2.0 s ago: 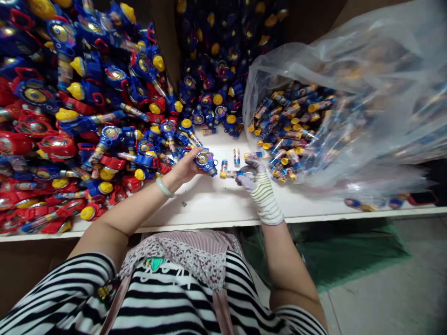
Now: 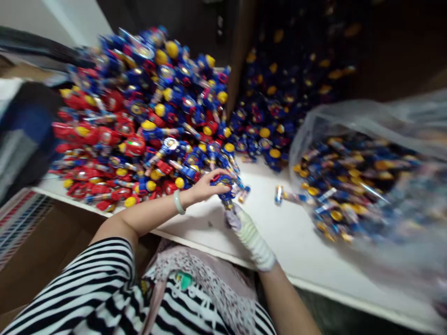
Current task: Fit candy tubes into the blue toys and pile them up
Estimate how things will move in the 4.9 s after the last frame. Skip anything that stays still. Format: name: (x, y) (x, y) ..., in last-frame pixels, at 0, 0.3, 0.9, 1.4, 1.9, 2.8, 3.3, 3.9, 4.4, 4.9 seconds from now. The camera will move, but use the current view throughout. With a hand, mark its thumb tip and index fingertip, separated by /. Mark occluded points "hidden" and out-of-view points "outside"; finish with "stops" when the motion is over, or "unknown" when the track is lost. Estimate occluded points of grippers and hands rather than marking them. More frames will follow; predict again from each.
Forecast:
blue toy with yellow cap: (222, 184) outside hidden hidden hidden hidden hidden hidden hidden hidden
blue toy with yellow cap: hidden hidden hidden hidden (263, 171) (234, 183) (236, 184) (237, 187) (215, 150) (147, 44)
candy tube: hidden hidden (246, 199) (262, 202) (279, 198) (251, 205) (249, 203) (245, 213) (227, 178) (160, 40)
left hand: (229, 185)/(228, 175) (105, 7)/outside (253, 164)/(256, 156) (247, 159)/(252, 146) (264, 166)/(260, 159) (242, 185)/(235, 173) (245, 191)/(244, 175) (239, 195)/(242, 176) (222, 147)/(220, 133) (178, 57)/(186, 53)
right hand: (227, 209)/(222, 199) (243, 194)/(233, 183) (247, 202)/(248, 198) (260, 203)/(259, 202) (275, 194)/(271, 188) (244, 205)/(247, 201) (241, 205)/(242, 205) (242, 199)/(230, 206) (236, 189)/(231, 181) (263, 215)/(261, 208)

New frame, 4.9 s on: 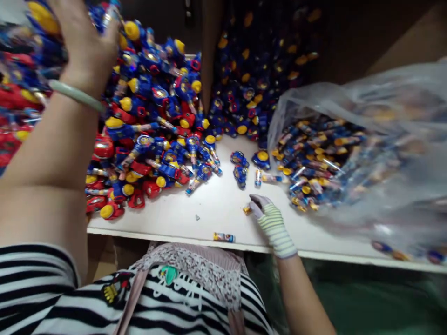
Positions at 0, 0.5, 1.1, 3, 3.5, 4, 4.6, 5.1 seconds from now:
blue toy with yellow cap: (240, 175) (241, 191) (225, 182) hidden (179, 62) (197, 38) hidden hidden
candy tube: (249, 208) (253, 216) (245, 197) hidden hidden hidden hidden hidden
blue toy with yellow cap: (239, 159) (239, 159) (239, 159) (239, 159) (239, 159) (239, 159) (246, 157) (234, 168)
candy tube: (258, 178) (258, 178) (258, 178) (258, 178) (258, 178) (258, 178) (258, 176) (251, 189)
left hand: (137, 38)/(147, 34) (237, 192)/(244, 186) (226, 188)/(230, 178) (234, 187)/(230, 183) (196, 86)/(184, 74) (193, 7)/(183, 22) (252, 158)/(244, 152) (237, 174)/(237, 159)
right hand: (249, 202)/(246, 195) (254, 220)/(249, 210) (241, 199)/(240, 190) (243, 174)/(246, 171) (228, 180)/(228, 165) (239, 191)/(232, 186) (254, 177)/(260, 175) (247, 190)/(246, 183)

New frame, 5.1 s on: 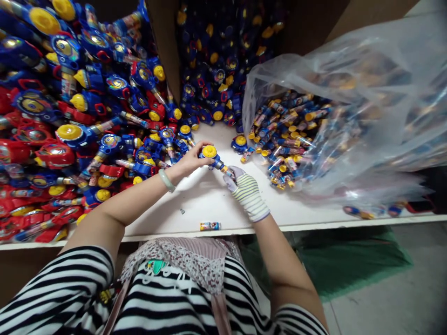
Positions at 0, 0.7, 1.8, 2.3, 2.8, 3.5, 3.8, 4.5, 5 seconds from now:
blue toy with yellow cap: (210, 155) (201, 169) hidden hidden hidden hidden hidden hidden hidden
candy tube: (230, 174) (215, 187) hidden hidden hidden hidden hidden hidden hidden
blue toy with yellow cap: (240, 143) (240, 143) (240, 143) (241, 148) (212, 165) (210, 168) (206, 168) (197, 159) (40, 7)
candy tube: (249, 155) (249, 155) (249, 155) (243, 164) (232, 179) (218, 190) (209, 191) (206, 179) (97, 12)
left hand: (214, 161)/(212, 146) (205, 178)/(209, 160) (103, 6)/outside (243, 155)/(238, 146) (216, 170)/(218, 157) (211, 175)/(217, 161) (208, 174)/(217, 160) (203, 166)/(204, 153) (86, 17)/outside
right hand: (226, 175)/(226, 168) (210, 185)/(211, 191) (232, 177)/(229, 172) (246, 170)/(246, 162) (230, 180)/(228, 172) (218, 179)/(217, 188) (219, 177)/(212, 191) (205, 178)/(210, 182) (211, 223)/(208, 210)

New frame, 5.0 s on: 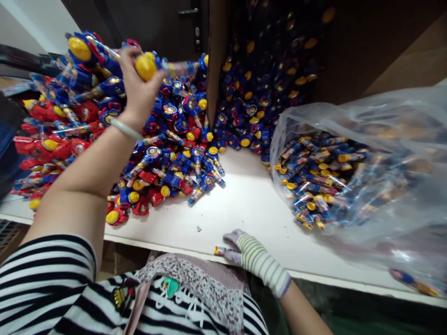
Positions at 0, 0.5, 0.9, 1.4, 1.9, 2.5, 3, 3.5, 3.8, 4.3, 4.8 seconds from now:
candy tube: (225, 252) (237, 224) (251, 203) (256, 199) (246, 214) (207, 68) hidden hidden hidden hidden hidden
blue toy with yellow cap: hidden hidden (232, 144) (234, 180) (235, 194) (177, 76) hidden hidden hidden hidden hidden
blue toy with yellow cap: hidden hidden hidden hidden hidden hidden hidden (241, 163) (243, 183) (230, 196) (228, 187)
candy tube: hidden hidden hidden hidden hidden hidden hidden (267, 193) (258, 199) (240, 211) (242, 202)
left hand: (172, 72)/(150, 54) (227, 146)/(227, 138) (232, 153)/(233, 144) (245, 187)/(241, 177) (239, 202)/(241, 192) (193, 85)/(181, 65) (228, 125)/(230, 121) (238, 167)/(244, 159) (241, 188)/(249, 182) (229, 202)/(239, 198) (228, 193)/(237, 186)
right hand: (226, 250)/(224, 235) (238, 223)/(236, 215) (247, 204)/(247, 198) (248, 200)/(247, 192) (243, 202)/(234, 211) (294, 196)/(298, 196) (311, 199)/(315, 196) (262, 193)/(261, 189) (253, 198)/(253, 190) (234, 212)/(235, 209) (235, 204)/(240, 204)

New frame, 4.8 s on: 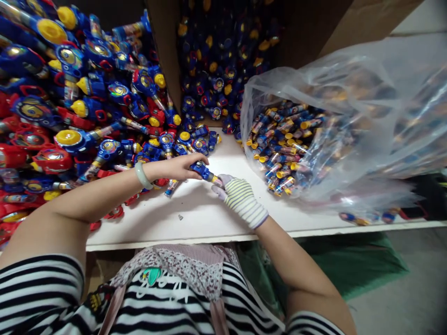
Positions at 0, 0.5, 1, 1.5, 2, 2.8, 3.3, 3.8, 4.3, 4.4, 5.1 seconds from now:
blue toy with yellow cap: (200, 169) (197, 178) outside hidden hidden hidden hidden hidden hidden hidden hidden
candy tube: (218, 182) (214, 193) hidden hidden hidden hidden hidden hidden hidden hidden hidden
blue toy with yellow cap: (212, 140) (212, 140) (212, 140) (214, 135) (226, 153) (205, 164) (199, 160) outside hidden hidden hidden
candy tube: hidden hidden hidden hidden (239, 175) (221, 184) (211, 183) hidden hidden hidden hidden
blue toy with yellow cap: hidden hidden hidden hidden hidden (198, 136) (198, 136) (198, 136) (209, 152) (217, 163) (211, 151)
left hand: (201, 176)/(209, 167) (199, 184)/(208, 174) (82, 11)/outside (214, 131)/(215, 124) (224, 161)/(228, 148) (212, 174)/(209, 153) (205, 171)/(208, 151) (108, 7)/outside (215, 159)/(210, 147) (220, 171)/(217, 154) (219, 151)/(213, 146)
right hand: (211, 186)/(216, 184) (205, 192)/(207, 196) (261, 145)/(266, 134) (267, 140)/(268, 139) (239, 178)/(239, 175) (214, 180)/(214, 186) (209, 178)/(203, 186) (221, 181)/(218, 176) (231, 174)/(227, 169) (251, 160)/(249, 155) (229, 170)/(229, 162)

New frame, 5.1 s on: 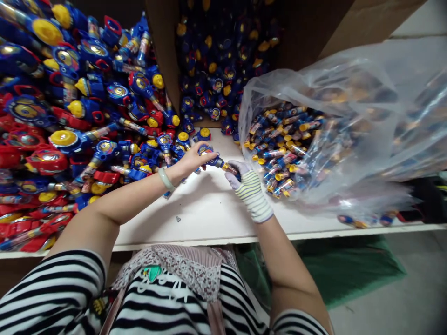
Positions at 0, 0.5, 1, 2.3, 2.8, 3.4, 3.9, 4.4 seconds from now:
blue toy with yellow cap: (208, 154) (203, 170) (198, 175) hidden hidden hidden hidden hidden
candy tube: (231, 169) (221, 189) (212, 194) hidden hidden hidden hidden hidden
blue toy with yellow cap: (203, 135) (203, 135) (203, 135) (210, 140) (206, 159) (198, 162) (117, 74) hidden
candy tube: hidden hidden hidden (264, 155) (225, 176) (214, 181) (168, 85) hidden
left hand: (217, 153)/(211, 148) (215, 180)/(211, 161) (211, 184)/(205, 173) (209, 145)/(212, 137) (213, 158)/(209, 153) (210, 169)/(205, 161) (139, 78)/(128, 63) unknown
right hand: (227, 173)/(227, 164) (220, 177)/(210, 191) (209, 192)/(206, 197) (259, 155)/(261, 151) (219, 177)/(218, 170) (207, 180)/(210, 183) (238, 161)/(237, 156) (259, 152)/(259, 147)

